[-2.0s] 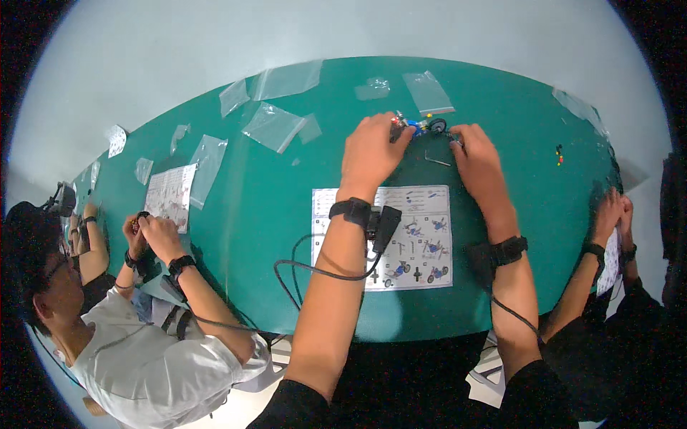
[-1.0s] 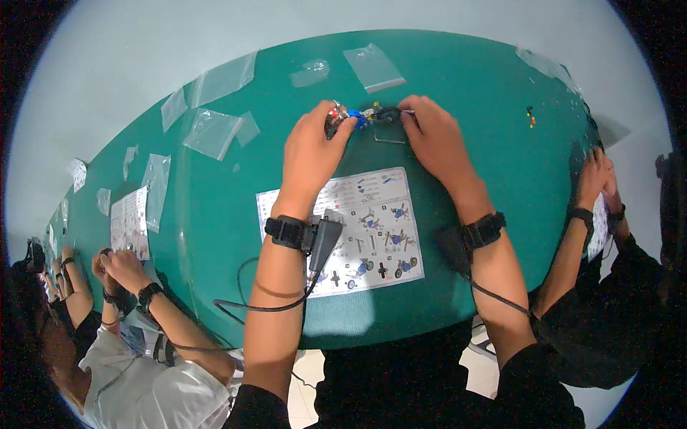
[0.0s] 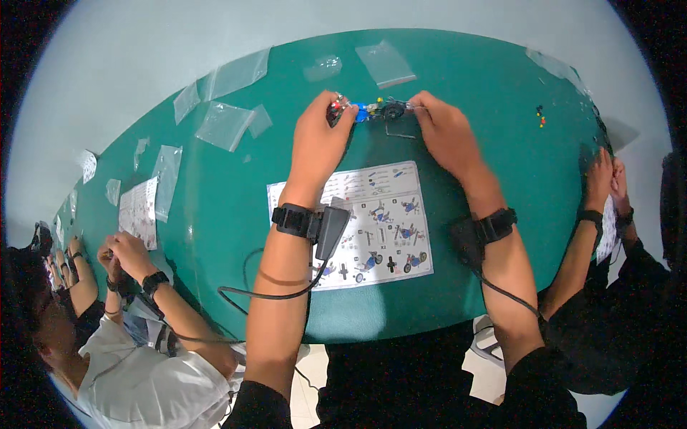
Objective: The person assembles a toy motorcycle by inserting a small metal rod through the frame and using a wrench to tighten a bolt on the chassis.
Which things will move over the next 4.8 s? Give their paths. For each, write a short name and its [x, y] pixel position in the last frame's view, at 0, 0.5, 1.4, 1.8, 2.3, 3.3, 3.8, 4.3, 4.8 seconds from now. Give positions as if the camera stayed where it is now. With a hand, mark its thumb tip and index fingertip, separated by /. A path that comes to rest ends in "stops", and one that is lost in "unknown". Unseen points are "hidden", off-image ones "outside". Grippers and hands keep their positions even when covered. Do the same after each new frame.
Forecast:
small flat silver wrench: [413, 107] [407, 108] [395, 118] [397, 105] [394, 111] [373, 133] [378, 138] [389, 135] hidden
left hand: [354, 107]/[343, 108] [361, 123]/[350, 103] [366, 130]/[354, 112] [365, 125]/[354, 105] [360, 124]/[348, 111] [363, 129]/[366, 109] [361, 130]/[360, 107] [371, 133]/[366, 115] [368, 124]/[376, 106]
right hand: [417, 102]/[419, 105] [411, 106]/[415, 109] [402, 101]/[404, 108] [410, 98]/[402, 101] [404, 101]/[401, 101] [383, 125]/[380, 119] [365, 142]/[373, 128] [374, 135]/[375, 120] [388, 117]/[391, 109]

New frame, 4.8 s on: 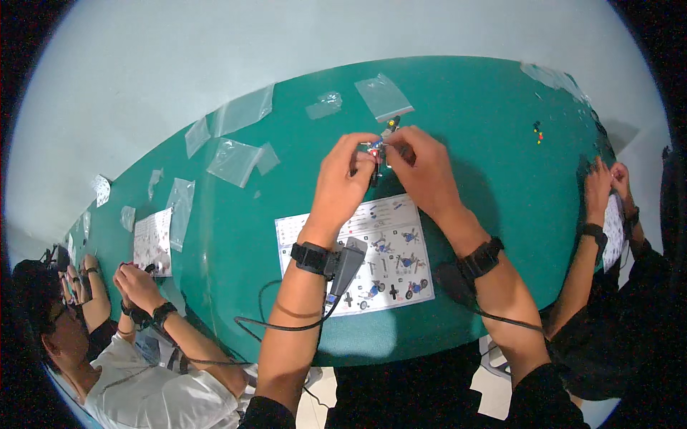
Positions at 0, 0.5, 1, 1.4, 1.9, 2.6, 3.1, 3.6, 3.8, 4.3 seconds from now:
left hand: [370, 159]/[376, 141] [368, 148]/[370, 143] [367, 150]/[367, 146] [370, 149]/[372, 143] [375, 160]/[382, 148] [374, 154]/[372, 140] [379, 153]/[376, 144] stops
right hand: [387, 151]/[390, 143] [388, 150]/[389, 141] [390, 147]/[392, 143] [391, 147]/[399, 140] [396, 145]/[401, 141] [391, 146]/[396, 138] [394, 145]/[397, 139] [394, 142]/[398, 139] stops

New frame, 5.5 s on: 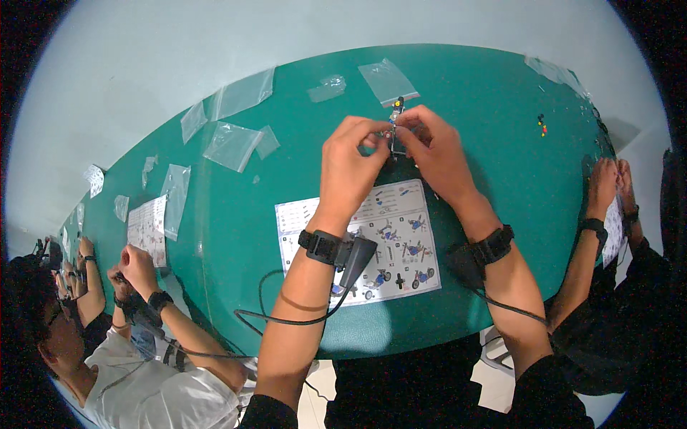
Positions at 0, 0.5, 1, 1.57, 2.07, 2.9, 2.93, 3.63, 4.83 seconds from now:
right hand: [398, 130]/[400, 124] [402, 129]/[406, 125] [404, 125]/[407, 131] [398, 130]/[404, 126] [403, 126]/[406, 122] [404, 126]/[408, 125] [404, 127]/[408, 126] [409, 121]/[411, 127] [416, 127]/[415, 118]

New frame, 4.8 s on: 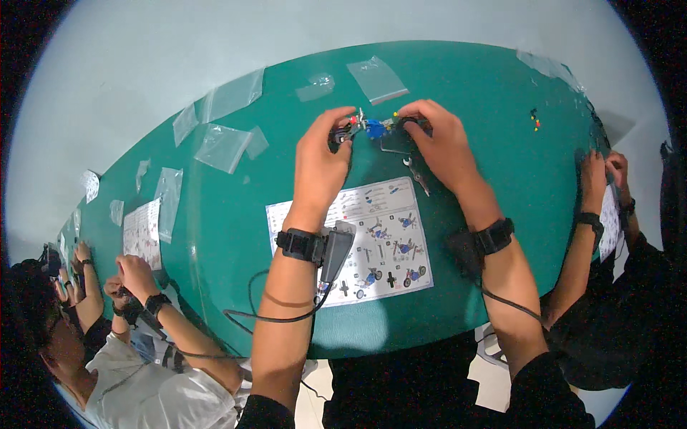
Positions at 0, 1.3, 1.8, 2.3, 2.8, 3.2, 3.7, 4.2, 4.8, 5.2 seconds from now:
left hand: [350, 142]/[350, 109] [363, 140]/[354, 108] [365, 148]/[356, 110] [366, 148]/[352, 113] [357, 146]/[351, 105] [344, 147]/[345, 104] [331, 148]/[343, 111] [337, 150]/[348, 113] stops
right hand: [405, 124]/[404, 114] [390, 130]/[387, 123] [390, 127]/[389, 122] [390, 126]/[387, 121] [391, 135]/[389, 121] [392, 138]/[389, 119] [406, 136]/[397, 114] [401, 147]/[394, 110] [413, 152]/[418, 141] [416, 153]/[417, 147]

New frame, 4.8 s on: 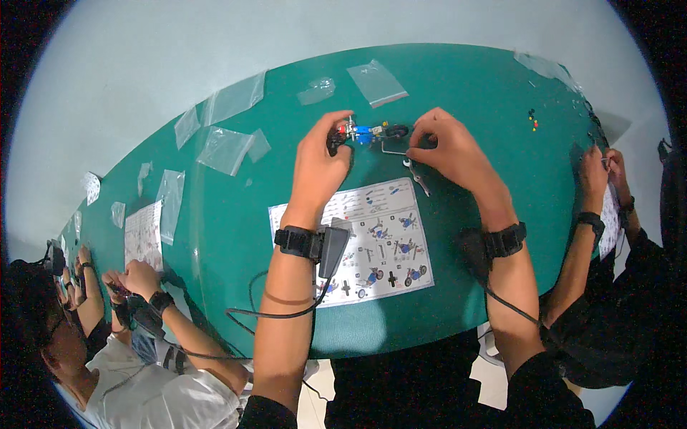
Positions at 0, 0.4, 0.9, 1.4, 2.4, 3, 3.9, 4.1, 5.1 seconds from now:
L-shaped metal hex key: [393, 151] [394, 154] [398, 151] [401, 155] [416, 134] [417, 133] [421, 130] stops
left hand: [340, 151]/[348, 116] [340, 149]/[348, 114] [341, 151]/[348, 115] [342, 149]/[349, 116] [322, 147]/[329, 130] [322, 141]/[327, 126] [324, 142]/[330, 128] stops
right hand: [413, 154]/[418, 143] [416, 154]/[417, 149] [417, 154]/[420, 148] [418, 155]/[423, 147] [421, 144]/[430, 139] [419, 143]/[427, 137] [409, 150]/[420, 144] [390, 253]/[423, 250] [425, 154]/[434, 142]

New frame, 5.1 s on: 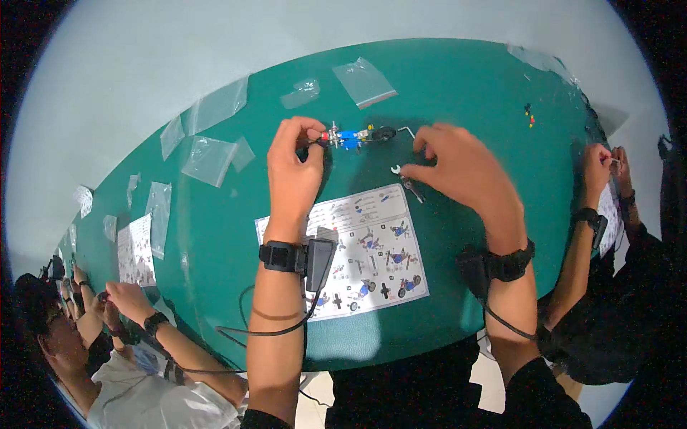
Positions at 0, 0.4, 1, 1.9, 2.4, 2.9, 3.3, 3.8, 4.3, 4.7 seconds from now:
L-shaped metal hex key: [409, 132] [409, 132] [412, 133] [408, 160] [401, 146] [387, 123] [391, 123] [401, 130] [389, 140] [381, 132]
left hand: [314, 147]/[318, 130] [325, 150]/[326, 130] [341, 145]/[331, 134] stops
right hand: [416, 156]/[425, 143] [405, 143]/[412, 132] [416, 130]/[421, 124] [411, 142]/[425, 131] [405, 132]/[408, 124] [402, 122]/[400, 111] [397, 134]/[398, 123] [408, 126]/[405, 120] [391, 143]/[392, 134] [387, 138]/[392, 132]

